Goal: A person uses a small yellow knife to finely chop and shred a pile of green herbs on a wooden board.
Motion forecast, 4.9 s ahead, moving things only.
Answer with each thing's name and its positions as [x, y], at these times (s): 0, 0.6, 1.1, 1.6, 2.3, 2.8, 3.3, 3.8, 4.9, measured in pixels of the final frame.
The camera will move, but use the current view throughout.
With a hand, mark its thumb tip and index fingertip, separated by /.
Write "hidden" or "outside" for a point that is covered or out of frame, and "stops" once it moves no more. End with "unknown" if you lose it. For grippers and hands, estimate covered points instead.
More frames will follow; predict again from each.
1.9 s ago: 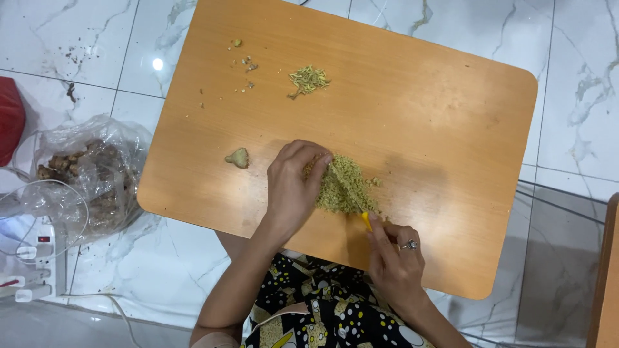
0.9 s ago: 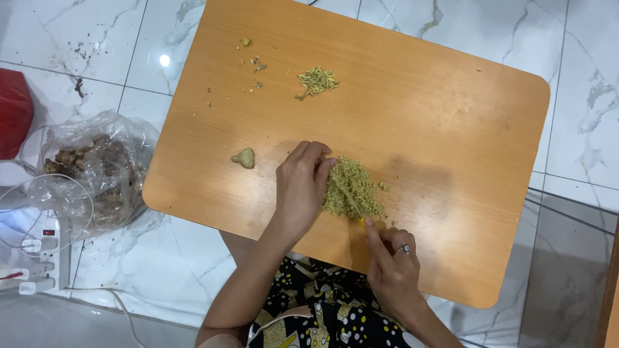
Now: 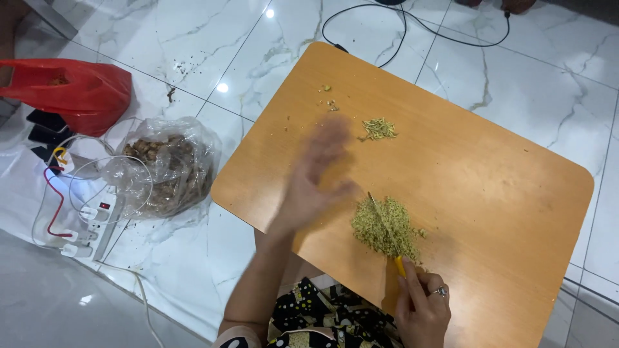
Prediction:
small yellow-handled knife: [393, 246] [399, 242] [392, 247] [395, 246] [402, 248] [404, 249] [407, 248] [401, 248] [392, 246]
left hand: [359, 188]/[333, 122] [333, 163]/[327, 136] [373, 200]/[372, 183] [375, 196]/[378, 183] [385, 192]/[390, 183] [389, 200]/[392, 189] [397, 199]/[395, 186] [384, 195]/[388, 191] [373, 199]/[376, 199]

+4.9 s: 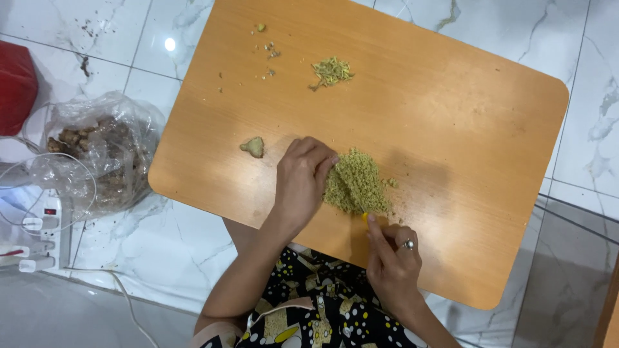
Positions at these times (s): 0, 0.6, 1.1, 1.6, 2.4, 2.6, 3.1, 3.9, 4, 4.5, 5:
right hand: [377, 238]/[368, 217] [372, 235]/[365, 215] [376, 240]/[365, 215] [367, 234]/[366, 213] [366, 233]/[370, 217] [373, 233]/[374, 217] [371, 231]/[372, 218] [375, 233]/[374, 217] [374, 235]/[374, 217] [377, 232]/[376, 218] [382, 238]/[381, 222]

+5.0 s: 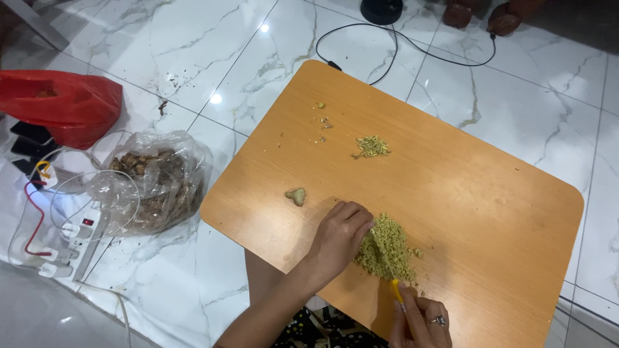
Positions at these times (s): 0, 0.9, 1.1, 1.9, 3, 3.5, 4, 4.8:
small yellow-handled knife: [390, 274] [412, 264] [413, 263] [408, 264] [407, 272] [406, 277] [407, 274] [402, 279]
left hand: [369, 224]/[373, 222] [362, 236]/[368, 228] [364, 238]/[370, 232] [358, 239]/[361, 242] [357, 247]/[358, 248] [357, 252]/[356, 251] [355, 248]/[356, 255] [352, 255]/[353, 253]
right hand: [402, 306]/[403, 287] [441, 286]/[431, 269] [438, 278]/[430, 271] [441, 282]/[422, 269] [439, 301]/[422, 275] [440, 304]/[425, 279] [441, 291]/[422, 278] [433, 310]/[418, 283]

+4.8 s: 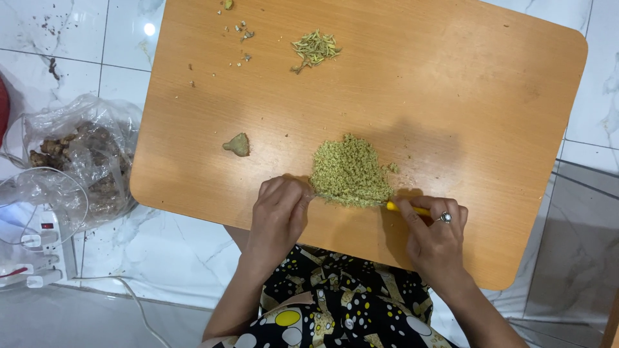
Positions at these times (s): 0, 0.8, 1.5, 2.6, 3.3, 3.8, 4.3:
small yellow-handled knife: [374, 203] [374, 209] [387, 193] [384, 195] [387, 184] stops
left hand: [310, 196]/[310, 195] [309, 202]/[311, 203] [318, 184]/[322, 195] [314, 188]/[320, 197] [318, 179]/[322, 185] [314, 179]/[321, 189] [312, 173]/[316, 184]
right hand: [415, 219]/[395, 199] [411, 222]/[394, 207] [432, 197]/[409, 193] [423, 200]/[404, 194] [429, 189]/[410, 186] [422, 189]/[397, 181] [430, 185]/[405, 176]

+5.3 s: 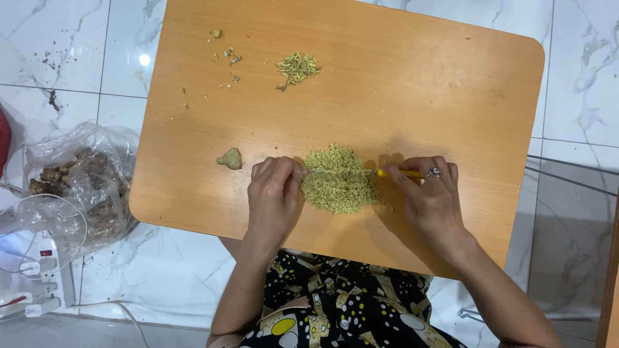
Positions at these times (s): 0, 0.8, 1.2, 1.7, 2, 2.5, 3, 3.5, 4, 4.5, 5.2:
left hand: [300, 172]/[301, 182] [294, 171]/[301, 181] [294, 171]/[298, 180] [292, 169]/[296, 180] [292, 170]/[296, 179] [292, 167]/[299, 177] [292, 171]/[297, 182] [293, 168]/[297, 179] [288, 170]/[298, 180] [290, 167]/[298, 177] [285, 166]/[297, 176]
right hand: [407, 175]/[385, 169] [409, 179]/[386, 172] [404, 181]/[381, 172] [405, 174]/[388, 168] [399, 172]/[385, 171] [404, 171]/[388, 168] [400, 174]/[385, 173] [399, 167]/[386, 164] [403, 170]/[385, 166] [397, 166]/[383, 163] [405, 171]/[387, 164]

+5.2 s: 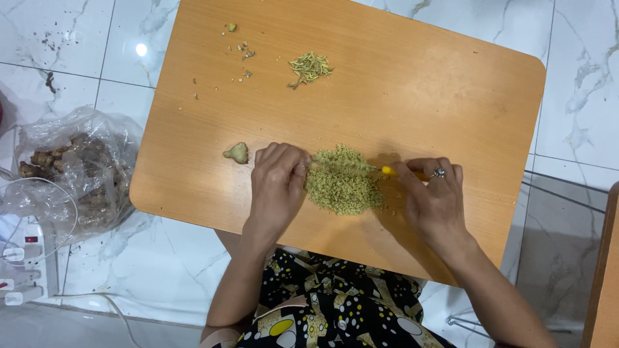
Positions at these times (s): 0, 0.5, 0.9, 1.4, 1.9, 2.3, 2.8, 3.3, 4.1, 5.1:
small yellow-handled knife: [371, 168] [370, 162] [369, 172] [373, 162] [373, 169] [374, 157] [372, 167] [372, 154] [371, 159] [385, 165]
left hand: [296, 162]/[307, 173] [297, 160]/[305, 172] [299, 166]/[305, 179] [304, 154]/[312, 164] [302, 162]/[311, 170] [307, 153]/[312, 158] [301, 162]/[310, 169] [304, 149]/[311, 158] [305, 151]/[312, 162] [320, 149]/[326, 151]
right hand: [410, 175]/[393, 167] [405, 166]/[388, 159] [399, 178]/[390, 179] [403, 168]/[391, 162] [406, 176]/[395, 173] [406, 162]/[391, 155] [408, 176]/[390, 168] [407, 160]/[387, 153] [401, 165]/[385, 158] [417, 180]/[399, 167]

